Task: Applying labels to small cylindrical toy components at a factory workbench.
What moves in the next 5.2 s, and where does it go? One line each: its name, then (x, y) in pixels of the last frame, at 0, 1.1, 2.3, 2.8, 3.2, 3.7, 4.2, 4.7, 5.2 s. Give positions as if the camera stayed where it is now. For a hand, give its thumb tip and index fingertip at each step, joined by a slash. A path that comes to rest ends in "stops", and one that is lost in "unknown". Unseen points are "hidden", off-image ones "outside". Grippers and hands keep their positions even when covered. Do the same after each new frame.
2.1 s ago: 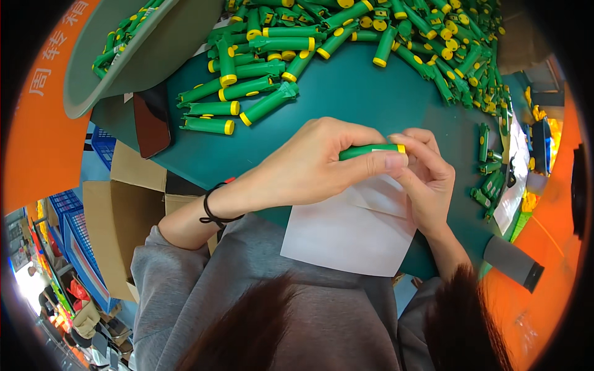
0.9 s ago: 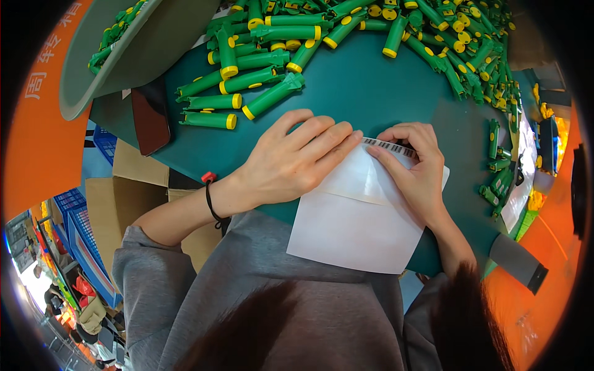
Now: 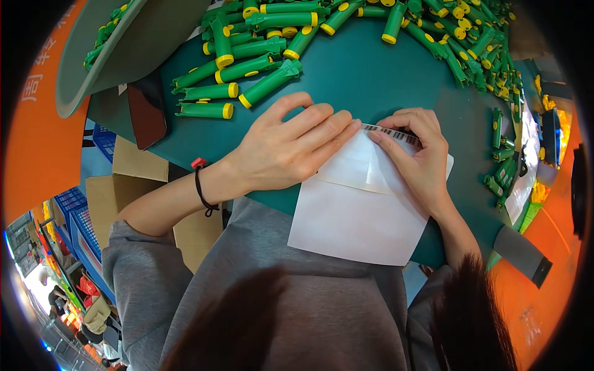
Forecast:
green toy cylinder with yellow cap: (394, 22) (394, 22) (401, 122) (410, 136) (408, 137) (408, 137) (406, 137) (392, 137) (389, 137)
small barcode sticker: hidden (351, 122) hidden (428, 147) (427, 148) (425, 147) (424, 147) (411, 145) hidden
left hand: (324, 142)/(349, 123) (339, 125)/(346, 110) (397, 129)/(398, 117) (408, 144)/(408, 133) (406, 143)/(409, 132) (402, 141)/(406, 132) (401, 141)/(406, 135) (403, 126)/(392, 109) (406, 132)/(399, 140)
right hand: (377, 136)/(383, 126) (369, 135)/(374, 120) (413, 149)/(425, 112) (413, 164)/(431, 128) (412, 163)/(430, 128) (411, 162)/(428, 128) (410, 166)/(428, 130) (408, 169)/(422, 134) (406, 163)/(421, 119)

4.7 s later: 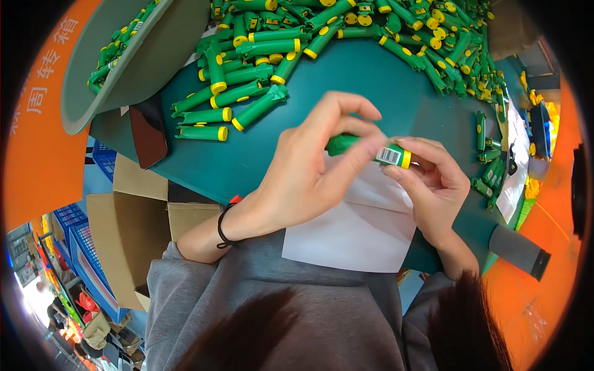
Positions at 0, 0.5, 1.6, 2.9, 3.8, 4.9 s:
green toy cylinder with yellow cap: (369, 150) (367, 150) (94, 46) hidden hidden hidden
green toy cylinder with yellow cap: (401, 52) (401, 52) (401, 52) (404, 59) (384, 143) (378, 143)
small barcode sticker: hidden hidden (351, 141) (349, 121) (401, 150) (398, 146)
left hand: (378, 140)/(368, 125) (383, 144)/(379, 152) (119, 46)/(111, 21) (340, 124)/(337, 117) (385, 148)/(384, 137) (384, 149)/(380, 133)
right hand: (389, 178)/(399, 145) (388, 173)/(398, 131) (377, 165)/(384, 139) (396, 69)/(398, 53) (385, 163)/(397, 125) (386, 165)/(394, 126)

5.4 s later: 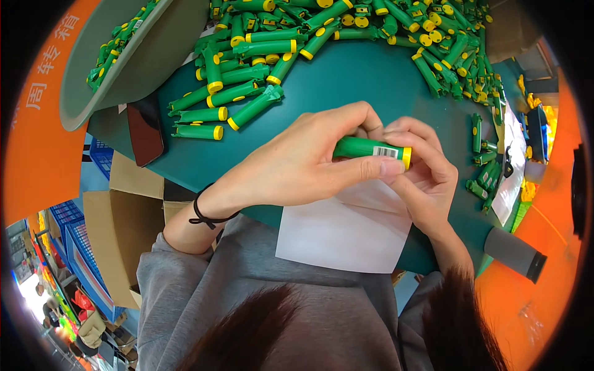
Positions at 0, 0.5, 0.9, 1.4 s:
green toy cylinder with yellow cap: (371, 151) (365, 121) hidden hidden
left hand: (383, 168)/(377, 143) (354, 110)/(350, 115) (321, 135)/(343, 110) (332, 162)/(356, 145)
right hand: (381, 179)/(386, 138) (385, 156)/(387, 124) (371, 161)/(375, 137) (373, 153)/(374, 132)

